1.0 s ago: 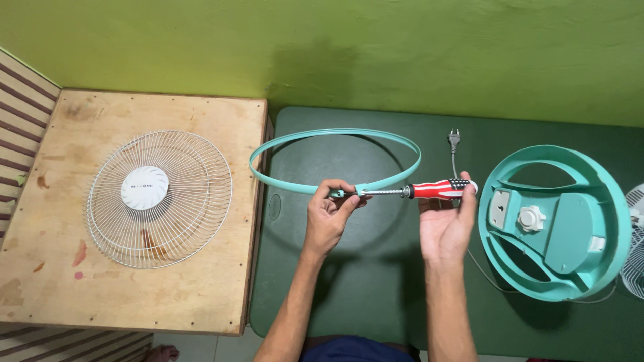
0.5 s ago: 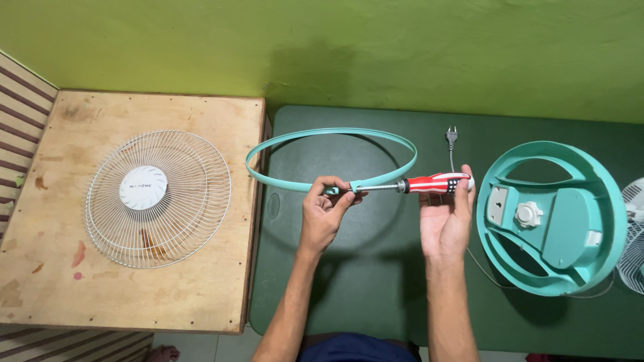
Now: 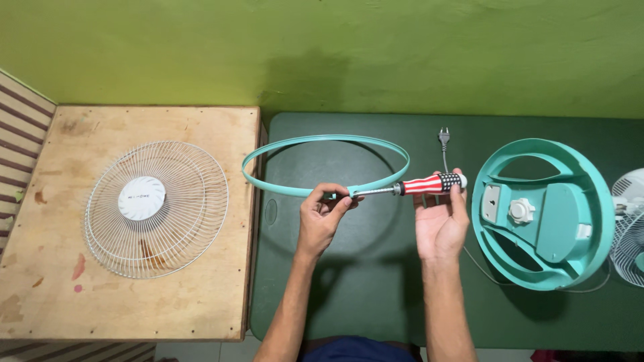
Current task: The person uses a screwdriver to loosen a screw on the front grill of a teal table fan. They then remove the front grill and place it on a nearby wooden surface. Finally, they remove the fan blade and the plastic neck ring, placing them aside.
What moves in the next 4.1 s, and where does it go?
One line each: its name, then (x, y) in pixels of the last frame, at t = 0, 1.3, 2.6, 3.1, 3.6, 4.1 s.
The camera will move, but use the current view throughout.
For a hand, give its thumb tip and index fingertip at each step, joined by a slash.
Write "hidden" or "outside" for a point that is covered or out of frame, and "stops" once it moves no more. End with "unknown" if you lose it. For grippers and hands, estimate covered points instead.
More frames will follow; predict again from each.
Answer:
teal plastic grill ring: (326, 166) (328, 166) (336, 171) (348, 183) (378, 188) (397, 186)
stars-and-stripes screwdriver: (415, 187) (416, 190) (424, 196) (432, 203) (465, 199) (486, 189)
left hand: (349, 200)/(347, 192) (351, 198)/(349, 189) (361, 203)/(358, 193) (370, 210)/(362, 202) (406, 210)/(395, 202) (429, 206)/(417, 198)
right hand: (457, 187)/(457, 172) (466, 188)/(464, 172) (473, 200)/(469, 184) (489, 207)/(481, 192) (524, 195)/(515, 182) (540, 191)/(529, 176)

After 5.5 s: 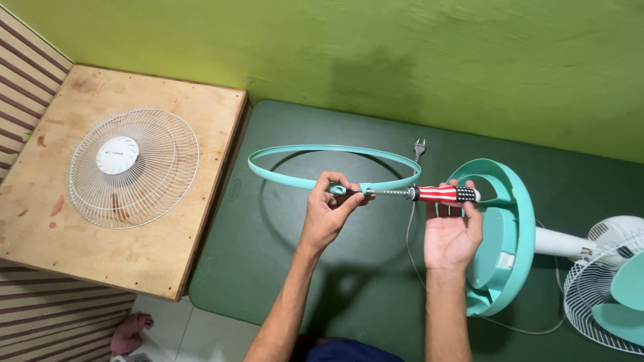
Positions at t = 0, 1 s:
left hand: (359, 194)/(348, 185) (369, 204)/(367, 195)

